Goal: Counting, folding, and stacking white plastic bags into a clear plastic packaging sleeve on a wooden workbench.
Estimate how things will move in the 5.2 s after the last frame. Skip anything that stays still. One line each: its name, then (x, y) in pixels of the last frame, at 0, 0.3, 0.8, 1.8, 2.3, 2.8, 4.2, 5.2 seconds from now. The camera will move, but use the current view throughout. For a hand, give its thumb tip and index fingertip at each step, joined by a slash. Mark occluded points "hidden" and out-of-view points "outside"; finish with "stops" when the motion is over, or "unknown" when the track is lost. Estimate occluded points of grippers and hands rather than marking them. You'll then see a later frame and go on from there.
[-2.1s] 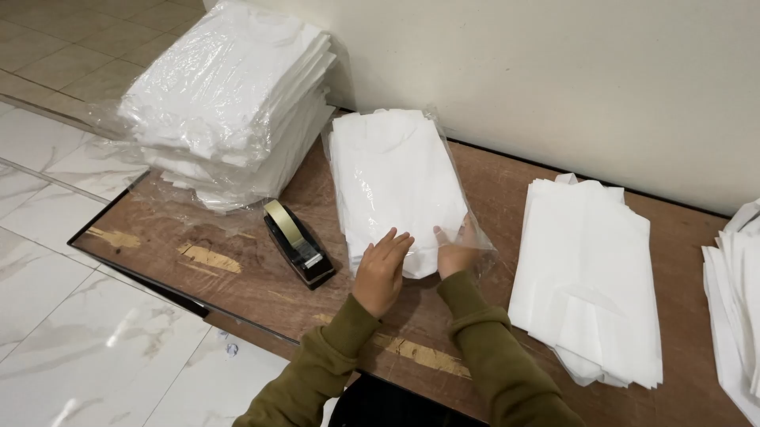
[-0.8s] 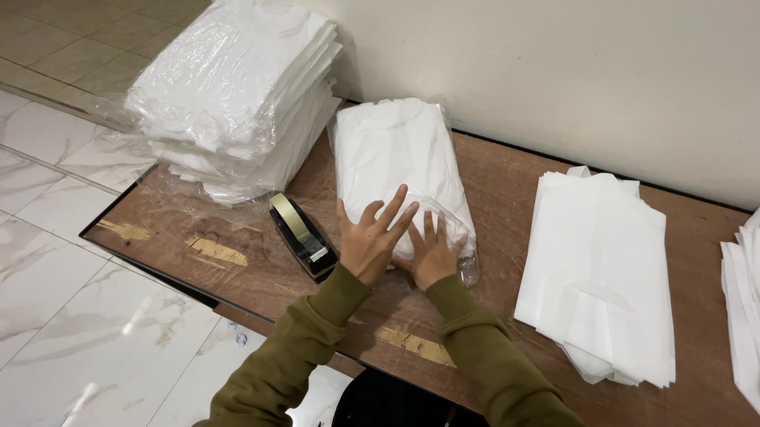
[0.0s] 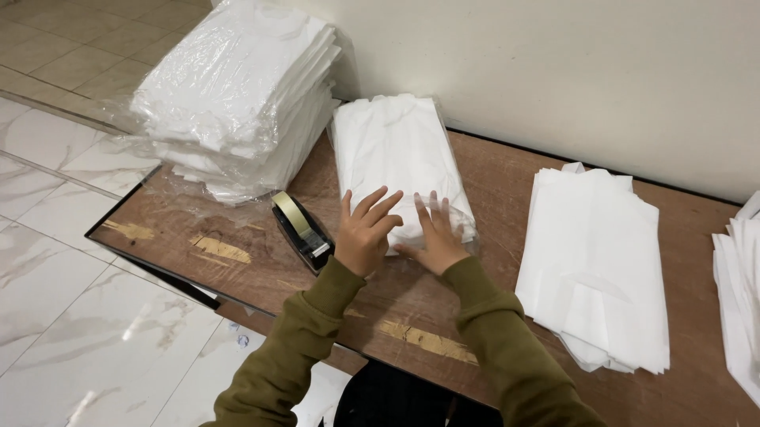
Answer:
white tote bag: (593, 266) (593, 266) (593, 266) (599, 264) (585, 260) (588, 271) (488, 343) (439, 319)
left hand: (387, 215)/(400, 223) (377, 209)/(401, 200) (421, 261)/(435, 241) (534, 303)/(517, 277) (523, 291)/(518, 270) (544, 293)/(521, 255) outside/(465, 375) (404, 347)/(403, 316)
right hand: (395, 244)/(417, 197) (449, 217)/(434, 183) (438, 261)/(426, 247) (644, 325)/(666, 334) (627, 317)/(643, 321) (626, 320)/(643, 329) (566, 385)/(565, 329) (506, 343)/(494, 308)

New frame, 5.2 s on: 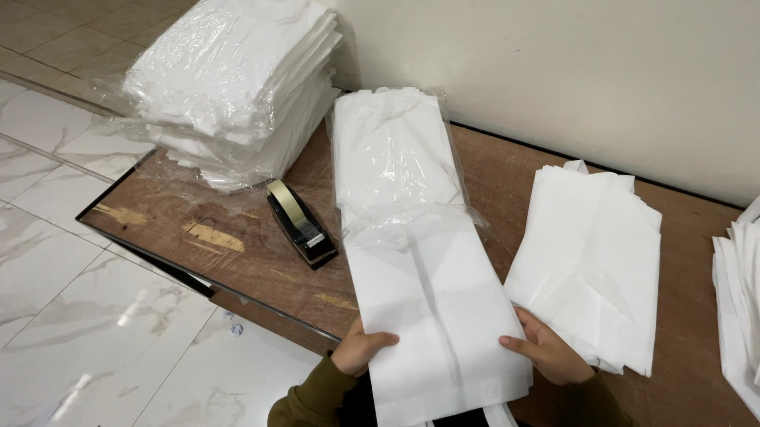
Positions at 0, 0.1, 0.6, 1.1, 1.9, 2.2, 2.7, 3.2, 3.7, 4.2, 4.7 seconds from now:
white tote bag: (435, 311) (437, 305) (420, 238) (407, 208) (409, 216) (413, 224) (404, 187) (398, 169) (398, 162) stops
left hand: (398, 338)/(398, 307) (399, 324)/(402, 297) (375, 265)/(381, 248) (358, 298)/(354, 261) (389, 283)/(364, 247) (403, 265)/(359, 228) (416, 278)/(410, 248) (398, 261)/(405, 219) (429, 232)/(410, 198) (431, 233)/(411, 194) (428, 237)/(413, 192)
right hand: (501, 337)/(490, 301) (503, 342)/(497, 304) (487, 307)/(487, 289) (471, 266)/(470, 253) (467, 270)/(472, 257) (472, 272)/(477, 255) (453, 231)/(463, 226) (454, 227)/(467, 215) (432, 220)/(457, 190) (452, 227)/(461, 186) (449, 258)/(476, 203)

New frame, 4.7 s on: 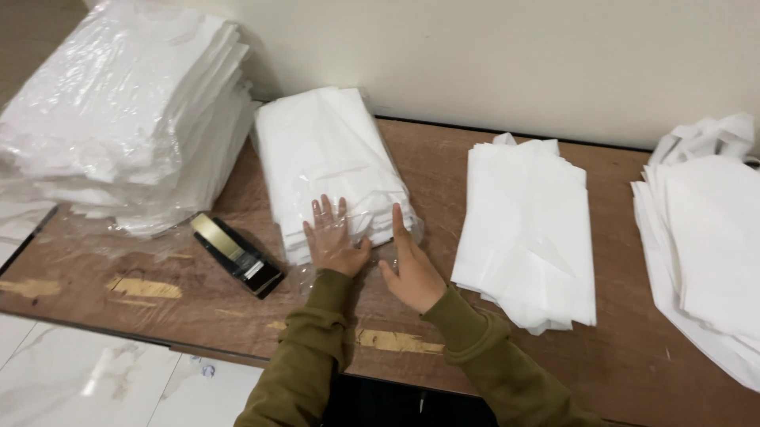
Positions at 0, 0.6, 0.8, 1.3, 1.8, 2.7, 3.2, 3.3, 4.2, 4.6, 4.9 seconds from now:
white tote bag: (527, 232) (527, 232) (525, 228) (518, 237) (518, 236) (516, 234) (514, 285) (495, 291) (422, 304) (392, 282) (370, 266)
left hand: (365, 242)/(342, 199) (450, 266)/(440, 257) (482, 262)/(459, 247) (459, 272)/(453, 257) (471, 271)/(477, 233) (497, 307)/(491, 255) (424, 292)/(447, 288) (418, 267)/(413, 247) (291, 244)/(330, 199) (300, 250)/(340, 199) (308, 255)/(341, 202)
right hand: (383, 262)/(397, 202) (573, 266)/(595, 259) (576, 269)/(593, 265) (565, 270)/(584, 269) (559, 267)/(572, 263) (512, 296)/(530, 253) (547, 344)/(550, 365) (559, 375)/(544, 363) (491, 371)/(478, 372) (438, 349)/(421, 320) (406, 328)/(392, 297)

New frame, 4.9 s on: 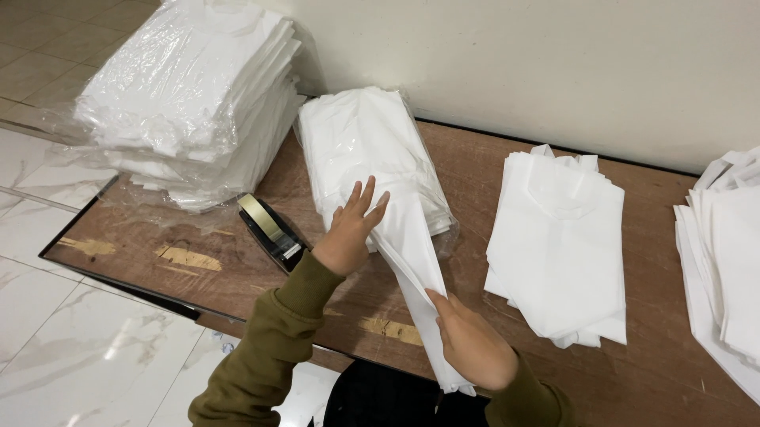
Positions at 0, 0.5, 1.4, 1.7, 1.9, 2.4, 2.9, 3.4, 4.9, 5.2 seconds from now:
white tote bag: (410, 259) (393, 220) (394, 231) (394, 231) (396, 228) (391, 214) (369, 174) (361, 167) (374, 164) (374, 164)
left hand: (351, 242)/(388, 194) (359, 249)/(396, 205) (348, 256)/(382, 217) (346, 249)/(389, 210) (346, 246)/(387, 205) (349, 252)/(388, 210) (366, 273)/(388, 217) (353, 254)/(380, 204) (394, 268)/(426, 247) (486, 286)/(500, 282)
right hand: (441, 322)/(429, 290) (403, 261)/(403, 234) (470, 251)/(495, 241) (425, 326)/(446, 315) (420, 306)/(415, 304) (408, 279)/(419, 259) (387, 223)/(394, 224) (388, 223)/(397, 219) (418, 262)/(420, 210) (541, 252)/(543, 238)

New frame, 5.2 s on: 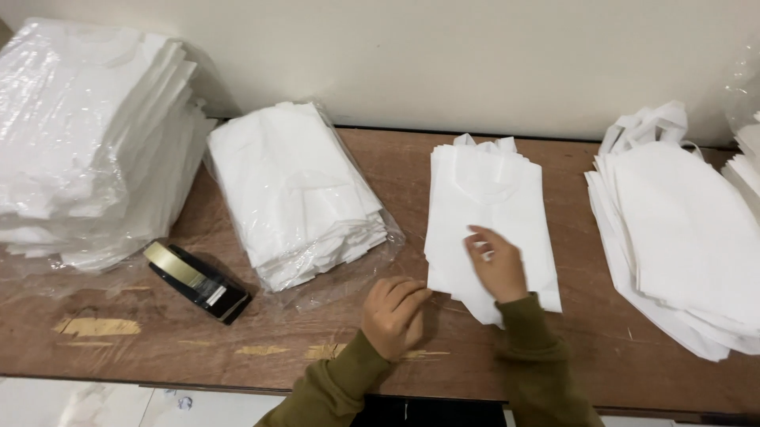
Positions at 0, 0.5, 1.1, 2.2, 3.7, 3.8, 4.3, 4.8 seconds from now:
clear plastic packaging sleeve: (297, 197) (297, 197) (297, 197) (297, 197) (278, 190) stops
white tote bag: (489, 231) (487, 234) (489, 246) (469, 260) (402, 300) stops
left hand: (414, 298)/(427, 292) (448, 263)/(423, 241) (450, 279)/(435, 249) (463, 292)/(477, 278) (259, 265)/(307, 219) (257, 266)/(305, 222) (264, 269)/(307, 221) (268, 273)/(308, 221)
right hand: (469, 247)/(470, 232) (517, 256)/(555, 258) (517, 267)/(558, 264) (498, 283)/(494, 261) (453, 321)/(441, 307) (455, 320)/(443, 302) (450, 334)/(435, 312) (454, 335)/(449, 310)

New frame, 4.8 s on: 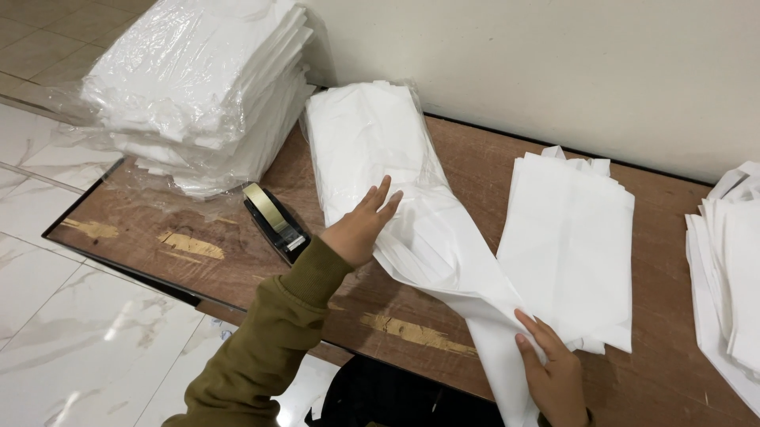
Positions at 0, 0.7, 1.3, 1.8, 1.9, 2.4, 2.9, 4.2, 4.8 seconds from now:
white tote bag: (469, 291) (464, 289) (444, 292) (432, 301) (434, 301) (437, 300) (435, 305) (425, 294) (422, 292)
left hand: (354, 233)/(401, 194) (387, 235)/(395, 190) (363, 222)/(393, 184) (342, 215)/(380, 196) (359, 231)/(378, 201) (366, 229)/(377, 199) (404, 274)/(379, 249) (360, 250)/(363, 240) (319, 207)/(321, 202)
right hand: (519, 338)/(518, 313) (507, 340)/(504, 314) (479, 352)/(474, 332) (459, 355)/(467, 323) (465, 353)/(471, 322) (461, 361)/(473, 329) (457, 374)/(469, 330) (480, 337)/(503, 314) (478, 338)/(505, 303)

